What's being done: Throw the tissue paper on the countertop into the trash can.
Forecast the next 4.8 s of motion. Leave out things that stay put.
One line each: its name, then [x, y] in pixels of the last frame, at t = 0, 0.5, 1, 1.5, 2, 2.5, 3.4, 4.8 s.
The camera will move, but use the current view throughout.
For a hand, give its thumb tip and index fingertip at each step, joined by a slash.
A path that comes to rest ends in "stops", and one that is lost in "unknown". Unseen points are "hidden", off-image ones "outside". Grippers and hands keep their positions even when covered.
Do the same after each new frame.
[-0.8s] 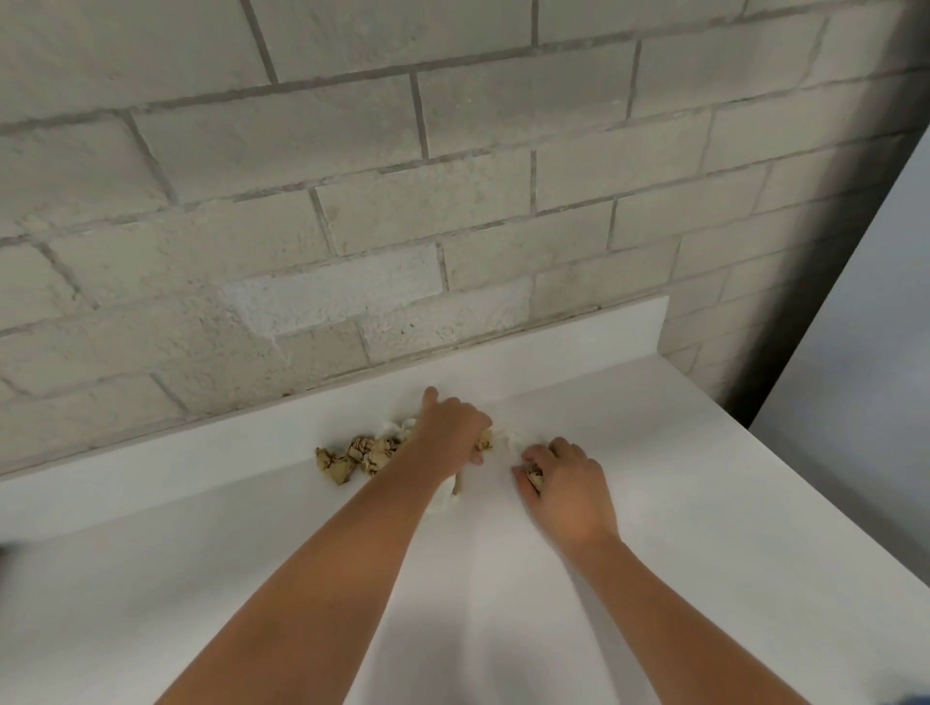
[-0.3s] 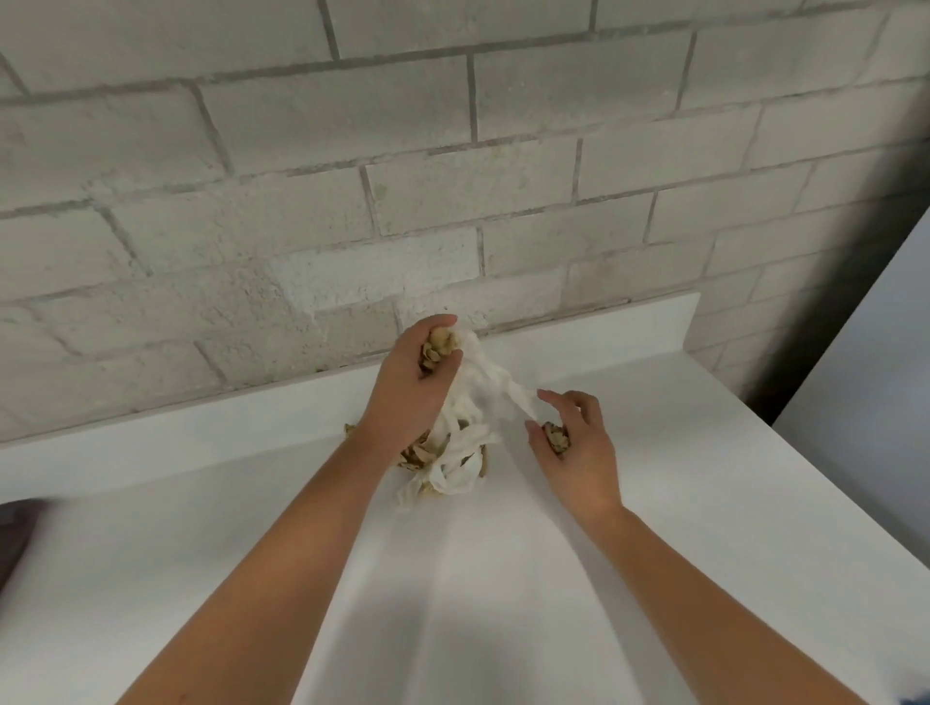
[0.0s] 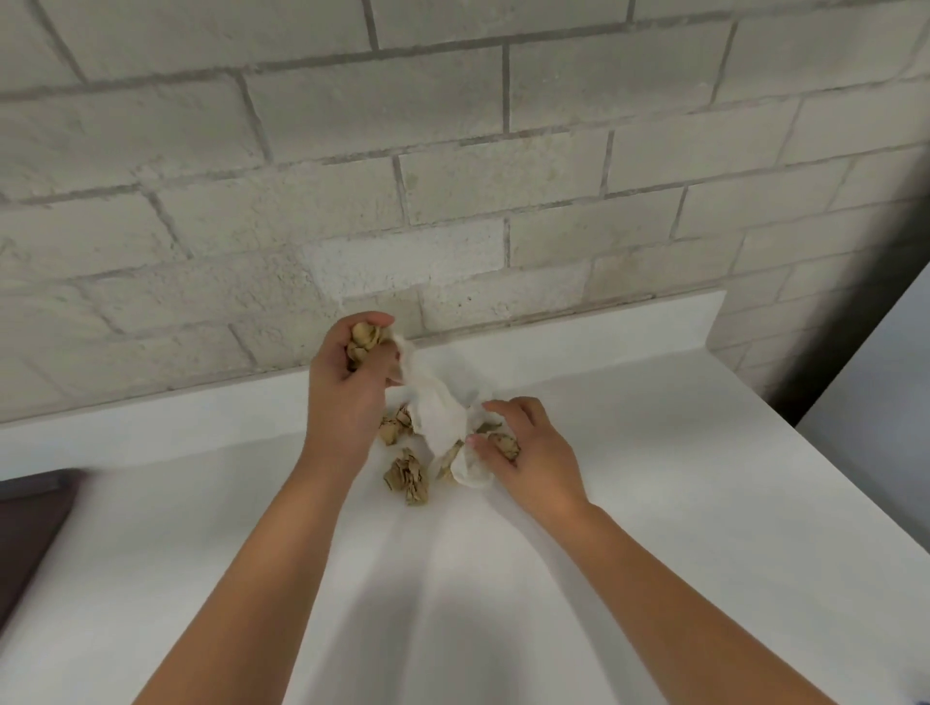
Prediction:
crumpled white and brown tissue wad: [384, 355] [391, 558] [400, 618] outside outside outside outside hidden
crumpled brown tissue wad with white strip: [498, 446] [521, 470] [578, 602] outside outside outside outside hidden
left hand: [386, 353]/[395, 325] [423, 571]/[382, 558] [402, 616]/[426, 590] outside outside outside outside outside
right hand: [471, 437]/[481, 406] [504, 471]/[513, 466] [588, 594]/[562, 566] outside outside outside outside outside

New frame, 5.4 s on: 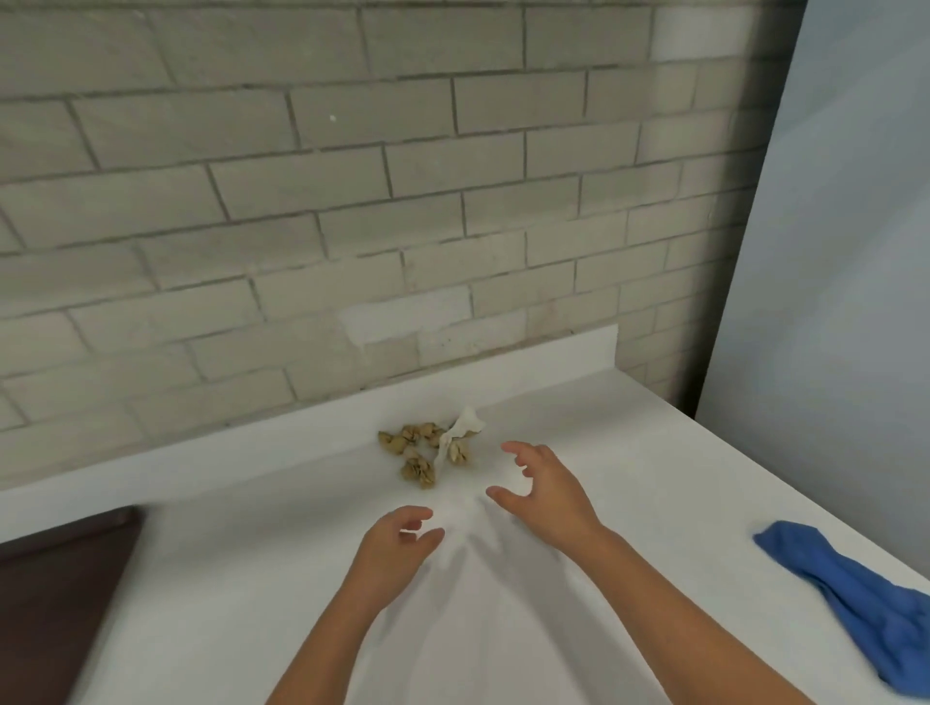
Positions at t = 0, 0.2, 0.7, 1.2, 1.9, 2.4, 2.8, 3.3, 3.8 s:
crumpled brown tissue scraps: [411, 452] [411, 452] [417, 456] [476, 518] [635, 687] outside outside outside outside
small white and brown tissue bunch: [459, 436] [455, 441] [442, 458] [473, 472] outside outside outside outside outside
left hand: [445, 531]/[437, 514] [427, 505]/[397, 472] [445, 471]/[419, 412] [417, 476]/[416, 468] [657, 660]/[662, 644] outside outside outside outside
right hand: [488, 486]/[500, 442] [451, 459]/[447, 414] [432, 460]/[425, 434] [464, 459]/[460, 453] [794, 678]/[788, 687] outside outside outside outside

